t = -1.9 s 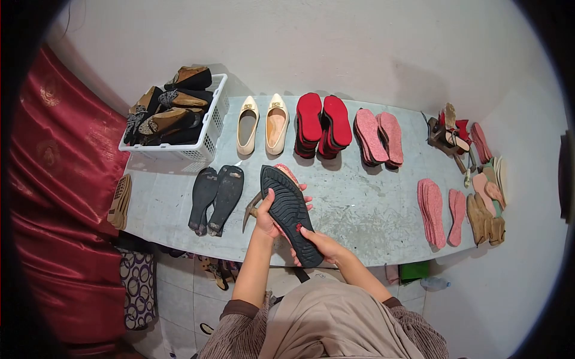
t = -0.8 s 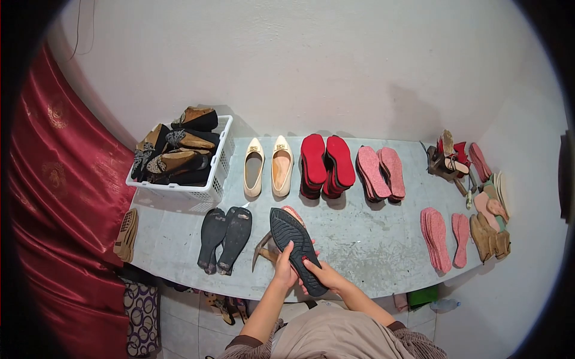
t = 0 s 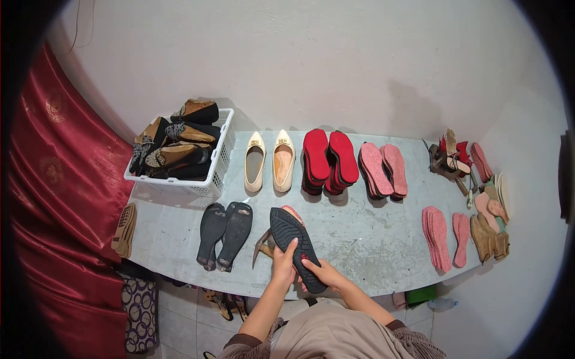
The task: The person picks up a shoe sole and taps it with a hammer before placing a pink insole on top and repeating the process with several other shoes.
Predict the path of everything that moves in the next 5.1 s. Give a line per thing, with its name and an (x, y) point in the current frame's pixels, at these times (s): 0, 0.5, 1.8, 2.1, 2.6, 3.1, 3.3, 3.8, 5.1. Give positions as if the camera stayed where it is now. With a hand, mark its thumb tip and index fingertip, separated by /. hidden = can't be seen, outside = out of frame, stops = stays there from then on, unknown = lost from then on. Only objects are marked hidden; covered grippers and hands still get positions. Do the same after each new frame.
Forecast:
ribbed black sole with pink insole: (297, 249) (270, 244) (272, 245) (254, 245) (245, 248) (239, 247) (251, 245) (265, 251) (267, 253)
wooden-handled hammer: (267, 250) (267, 250) (267, 250) (267, 250) (276, 255) (305, 227) (336, 237) (295, 256) (281, 250)
left hand: (295, 240)/(294, 236) (260, 237)/(245, 234) (261, 236)/(260, 230) (248, 237)/(243, 231) (232, 241)/(236, 236) (231, 240)/(224, 234) (246, 238)/(234, 231) (261, 243)/(246, 232) (263, 243)/(250, 232)
right hand: (304, 260)/(300, 271) (301, 266)/(299, 262) (305, 261)/(289, 274) (296, 266)/(294, 262) (290, 269)/(294, 256) (308, 257)/(308, 246) (316, 264)/(317, 244) (292, 268)/(294, 253) (293, 269)/(293, 261)

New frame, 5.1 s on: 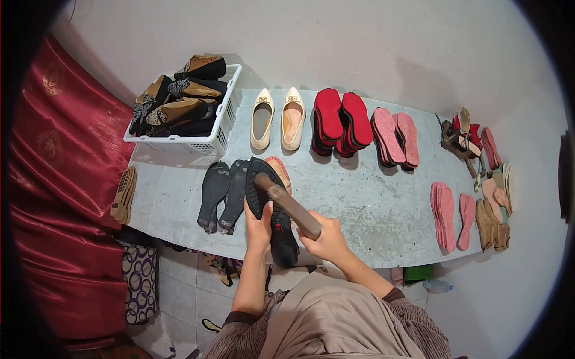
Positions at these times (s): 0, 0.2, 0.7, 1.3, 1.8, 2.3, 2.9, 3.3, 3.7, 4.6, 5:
ribbed black sole with pink insole: (273, 214) (277, 213) (270, 211) (258, 211) (234, 206) (223, 210) (205, 208) (222, 209) (254, 211) (239, 205) (227, 207)
wooden-handled hammer: (292, 209) (306, 212) (294, 230) (295, 233) (286, 238) (284, 254) (287, 259) (282, 249) (291, 225) (285, 241) (283, 240)
left hand: (270, 202)/(256, 190) (276, 203)/(262, 189) (264, 208)/(249, 193) (251, 204)/(239, 191) (225, 200)/(216, 194) (209, 199)/(204, 193) (191, 200)/(186, 194) (208, 200)/(203, 194) (239, 199)/(234, 190) (206, 207)/(241, 190) (194, 210)/(220, 184)
right hand: (301, 232)/(302, 223) (301, 229)/(304, 218) (295, 244)/(296, 237) (299, 245)/(301, 237) (295, 253)/(293, 244) (299, 263)/(293, 256) (311, 263)/(301, 256) (309, 260)/(298, 250) (306, 244)/(303, 234) (303, 259)/(296, 249) (308, 256)/(303, 249)

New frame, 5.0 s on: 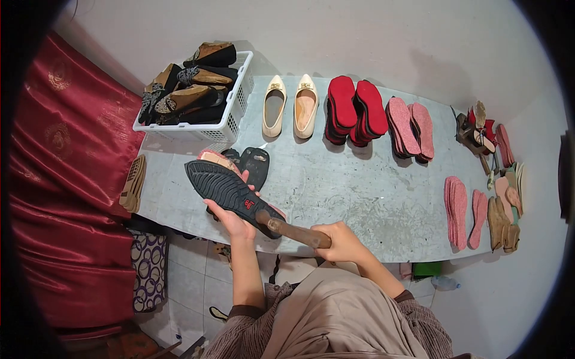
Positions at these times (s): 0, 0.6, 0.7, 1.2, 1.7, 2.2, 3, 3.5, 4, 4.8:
ribbed black sole with pink insole: (235, 196) (242, 195) (245, 195) (280, 205) (275, 204) (248, 208) (261, 205) (260, 193) (305, 210) (347, 208)
wooden-handled hammer: (293, 232) (305, 230) (306, 232) (294, 201) (304, 202) (317, 199) (318, 204) stops
left hand: (201, 199)/(229, 172) (208, 196)/(248, 178) (214, 195)/(255, 182) (248, 195)/(290, 189) (241, 196)/(286, 190) (215, 206)/(255, 189) (227, 208)/(257, 181) (234, 175)/(257, 162) (299, 189)/(312, 177) (355, 189)/(353, 176)
right hand: (318, 248)/(313, 240) (333, 248)/(325, 239) (335, 249)/(328, 241) (315, 229)/(309, 216) (325, 228)/(321, 212) (334, 213)/(334, 208) (292, 250)/(297, 209) (278, 245)/(284, 209) (325, 257)/(299, 249) (363, 244)/(364, 233)

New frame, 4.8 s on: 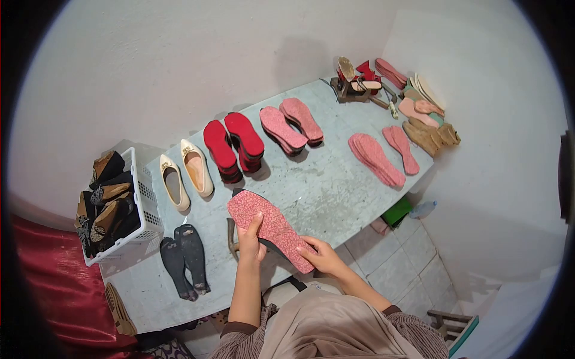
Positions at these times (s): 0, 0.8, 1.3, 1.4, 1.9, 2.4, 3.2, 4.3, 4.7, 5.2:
ribbed black sole with pink insole: (270, 229) (310, 128) (300, 121) (299, 122) (307, 118) (302, 116) stops
pink insole with tan underside: (378, 159) (378, 159) (378, 159) (378, 159) (378, 159) (371, 152) (262, 220) (249, 238) (245, 244) (243, 244)
smooth black sole: (175, 267) (175, 267) (175, 267) (175, 267) (175, 267) (175, 267) (175, 267) (170, 256) (175, 264) (178, 266)
left hand: (259, 214)/(252, 205) (310, 116)/(300, 111) (293, 113)/(284, 107) (288, 114)/(284, 106) (307, 107)/(305, 99) (334, 199)/(333, 197) (193, 274)/(185, 271) (178, 270)/(170, 263) (183, 272)/(171, 265) (185, 279)/(168, 274)
right hand: (298, 249)/(296, 239) (329, 140)/(330, 135) (314, 130)/(318, 117) (314, 130)/(318, 117) (333, 134)/(336, 121) (378, 170)/(388, 151) (264, 217)/(250, 225) unknown

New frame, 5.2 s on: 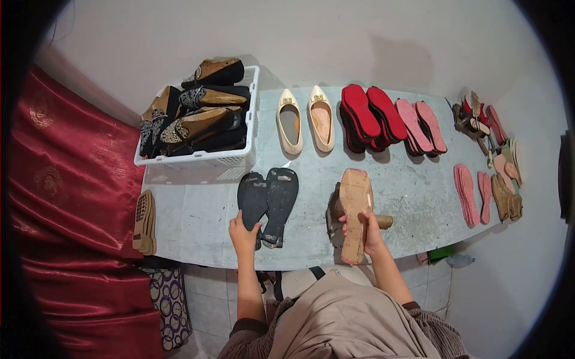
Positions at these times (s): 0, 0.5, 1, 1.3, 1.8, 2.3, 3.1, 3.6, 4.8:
pink insole with tan underside: (355, 215) (357, 217) (349, 209) (357, 205) (346, 209) (340, 216) (320, 204) (321, 207) (305, 208)
smooth black sole: (252, 206) (245, 210) (319, 201) (341, 209) (342, 210) (337, 216) (319, 204) (319, 206) (303, 206)
left hand: (258, 224)/(240, 212) (234, 216)/(253, 214) (316, 220)/(315, 204) (336, 224)/(333, 211) (340, 234)/(329, 211) (323, 202)/(328, 192) (302, 175)/(324, 163) (317, 192)/(328, 167) (302, 196)/(311, 177)
right hand: (364, 210)/(345, 212) (366, 211)/(345, 214) (373, 199)/(340, 202) (365, 202)/(341, 198) (366, 202)/(339, 200) (363, 200)/(330, 214) (331, 209)/(320, 222) (328, 218)/(317, 224) (323, 237)/(322, 220)

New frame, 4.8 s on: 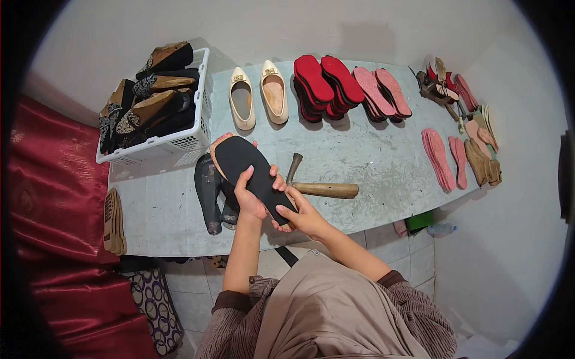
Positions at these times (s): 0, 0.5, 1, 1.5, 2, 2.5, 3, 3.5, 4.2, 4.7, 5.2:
wooden-handled hammer: (318, 189) (318, 189) (318, 189) (318, 189) (318, 189) (318, 189) (312, 193) (319, 179) (276, 165) (293, 180) (304, 183)
pink insole with tan underside: (255, 180) (250, 182) (255, 181) (274, 188) (277, 187) (258, 183) (253, 183) (251, 181) (256, 185) stops
smooth black sole: (254, 179) (249, 181) (255, 180) (275, 187) (277, 186) (259, 181) (254, 182) (252, 180) (257, 183) stops
left hand: (247, 165)/(257, 145) (221, 167)/(262, 174) (245, 162)/(265, 167) (279, 174)/(291, 184) (284, 175)/(296, 188) (248, 164)/(250, 161) (237, 166)/(236, 157) (234, 167)/(224, 162) (237, 166)/(235, 158) (238, 170)/(226, 166) (236, 170)/(230, 164)
right hand: (276, 208)/(276, 191) (287, 204)/(287, 191) (310, 194)/(313, 179) (286, 153)/(278, 144) (281, 148)/(279, 151) (298, 171)/(299, 167) (307, 197)/(311, 184) (294, 186)/(303, 179) (277, 179)/(283, 173) (280, 186)/(283, 181) (277, 196)/(278, 188)

